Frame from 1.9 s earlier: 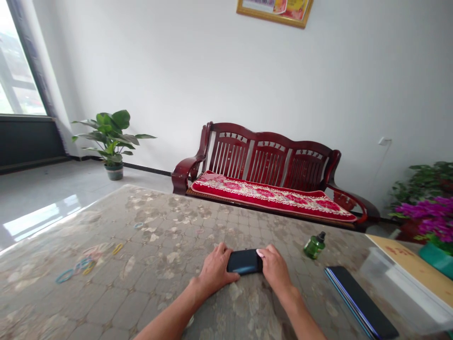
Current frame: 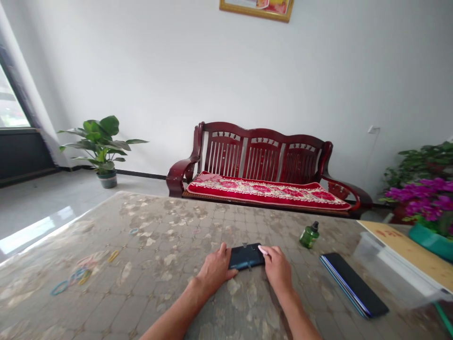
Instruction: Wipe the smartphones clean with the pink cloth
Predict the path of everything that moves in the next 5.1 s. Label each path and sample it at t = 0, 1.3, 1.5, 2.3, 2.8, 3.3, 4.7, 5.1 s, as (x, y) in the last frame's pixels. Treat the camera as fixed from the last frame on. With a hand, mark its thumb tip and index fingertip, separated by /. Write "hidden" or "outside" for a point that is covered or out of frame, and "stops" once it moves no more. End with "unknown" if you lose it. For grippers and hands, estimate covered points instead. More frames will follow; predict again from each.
dark smartphone with blue back: (245, 257) (245, 250) (243, 251) (241, 248) (247, 247) hidden (239, 245) (239, 245)
small pink cloth: (263, 249) (255, 243) (243, 244) (245, 239) (271, 239) (270, 245) (253, 226) (253, 226)
left hand: (233, 271)/(230, 256) (233, 250)/(233, 253) (232, 250)/(232, 254) (234, 243)/(232, 246) (235, 244)/(232, 246) unknown
right hand: (267, 253)/(259, 248) (257, 246)/(251, 243) (245, 248)/(240, 245) (248, 243)/(243, 243) (273, 242)/(268, 235) (271, 247)/(267, 242) (256, 231)/(249, 227) (259, 229)/(250, 223)

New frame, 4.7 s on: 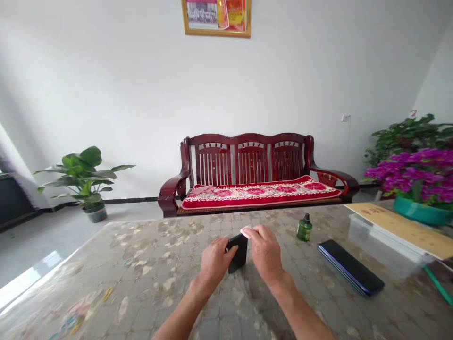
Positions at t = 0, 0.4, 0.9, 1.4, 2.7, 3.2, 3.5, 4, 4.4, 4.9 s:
dark smartphone with blue back: (237, 253) (237, 253) (241, 251) (240, 253) (233, 270) (235, 270) (235, 269) (239, 266) (246, 263) (252, 260)
small pink cloth: (246, 231) (247, 231) (252, 233) (243, 241) (244, 252) (236, 258) (247, 252) (253, 248) (265, 247) (266, 245)
left hand: (232, 247)/(228, 252) (231, 246)/(227, 251) (240, 242)/(237, 243) (232, 253)/(234, 247) (224, 273)/(224, 276) (224, 272)/(224, 275) (226, 270)/(228, 269) (230, 266)/(230, 268) (233, 265)/(233, 266) (247, 256)/(244, 261)
right hand: (249, 235)/(242, 233) (252, 233)/(243, 229) (253, 234)/(247, 230) (248, 244)/(240, 240) (246, 258)/(240, 256) (240, 262)/(234, 260) (251, 255)/(244, 253) (256, 252)/(249, 249) (270, 250)/(262, 245) (269, 248)/(262, 242)

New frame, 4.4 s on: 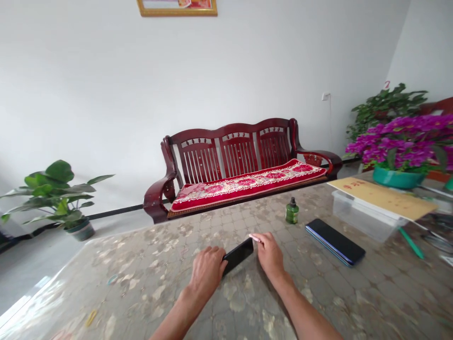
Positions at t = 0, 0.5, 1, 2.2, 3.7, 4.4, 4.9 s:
dark smartphone with blue back: (236, 257) (242, 252) (235, 256) (243, 270) stops
small pink cloth: (254, 237) (255, 235) (257, 235) (248, 246) (236, 260) (236, 248) (240, 251)
left hand: (223, 262)/(223, 262) (236, 250)/(234, 255) (233, 245)/(229, 256) (234, 287)/(236, 269) (248, 300)/(248, 285) stops
right hand: (259, 239)/(251, 236) (258, 238)/(251, 233) (257, 235)/(253, 231) (247, 246)/(245, 242) (240, 259)/(233, 263) (240, 250)/(234, 253) (244, 249)/(238, 252)

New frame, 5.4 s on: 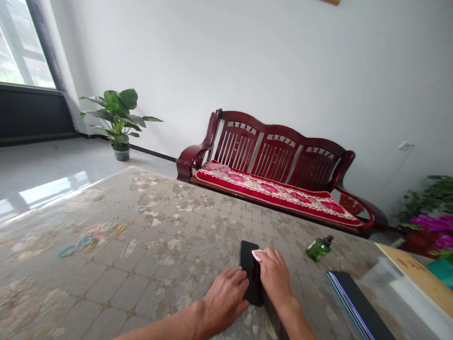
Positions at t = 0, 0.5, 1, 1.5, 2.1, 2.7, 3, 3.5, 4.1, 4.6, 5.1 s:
small pink cloth: (257, 255) (256, 263) (251, 263) (248, 260) (245, 260) (245, 258) (246, 245) (252, 257) (256, 257) (253, 266) (249, 268)
left hand: (248, 305)/(249, 290) (248, 305)/(249, 291) (248, 306)/(246, 296) (246, 303)/(244, 298) stops
right hand: (262, 258)/(253, 254) (262, 266)/(252, 261) (257, 266)/(248, 265) (254, 261)/(245, 262) (251, 259)/(244, 263) (251, 258)/(243, 263) (251, 247)/(244, 249) (258, 258)/(249, 257) (262, 259)/(253, 256) (259, 268)/(249, 267) (255, 269)/(246, 273)

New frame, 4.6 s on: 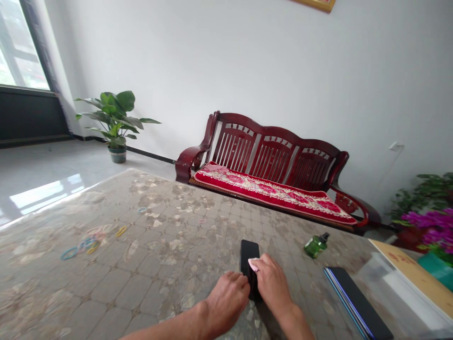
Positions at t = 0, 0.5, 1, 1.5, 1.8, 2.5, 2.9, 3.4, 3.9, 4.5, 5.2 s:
small pink cloth: (253, 263) (249, 266) (246, 261) (249, 245) (252, 254) (255, 254) (252, 263) (248, 267) (248, 264) (251, 263) (268, 255)
left hand: (245, 301)/(244, 298) (245, 300)/(244, 297) (244, 303)/(244, 299) (244, 300)/(244, 298) (244, 300)/(243, 299) (245, 300)/(244, 299) (244, 300)/(244, 298) (244, 301)/(243, 298) (245, 301)/(243, 299) (244, 299)/(243, 299) (238, 273)/(244, 279)
right hand: (259, 265)/(249, 265) (256, 266)/(246, 271) (252, 260)/(244, 265) (254, 247)/(247, 247) (259, 254)/(249, 253) (262, 256)/(252, 255) (260, 264)/(249, 265) (255, 267)/(245, 272) (254, 265)/(245, 270) (258, 266)/(247, 266) (270, 258)/(265, 252)

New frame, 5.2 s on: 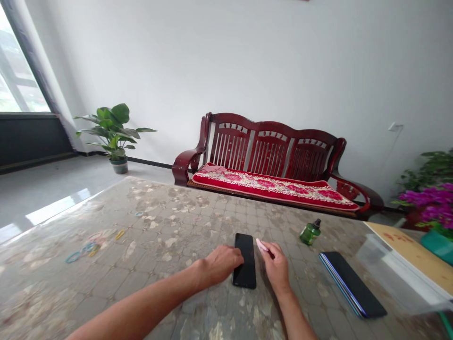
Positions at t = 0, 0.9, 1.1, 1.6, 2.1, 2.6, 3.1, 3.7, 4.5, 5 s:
dark smartphone with blue back: (245, 261) (245, 251) (242, 245) (245, 260) stops
small pink cloth: (261, 246) (264, 243) (264, 243) (262, 245) (250, 259) (251, 244) (250, 240) (246, 245) (242, 255) (243, 242)
left hand: (231, 265)/(238, 270) (227, 254)/(234, 239) (230, 257)/(228, 243) (234, 291)/(241, 275) (236, 283)/(241, 280) (236, 283)/(240, 283) (235, 281)/(242, 283) (235, 283)/(240, 285) (236, 282)/(238, 287) (236, 281)/(236, 288)
right hand: (262, 248)/(259, 243) (265, 245)/(263, 241) (265, 245)/(263, 242) (263, 247)/(260, 243) (257, 261)/(247, 260) (256, 245)/(249, 245) (256, 242)/(248, 241) (252, 246)/(243, 247) (249, 254)/(241, 260) (249, 242)/(242, 246)

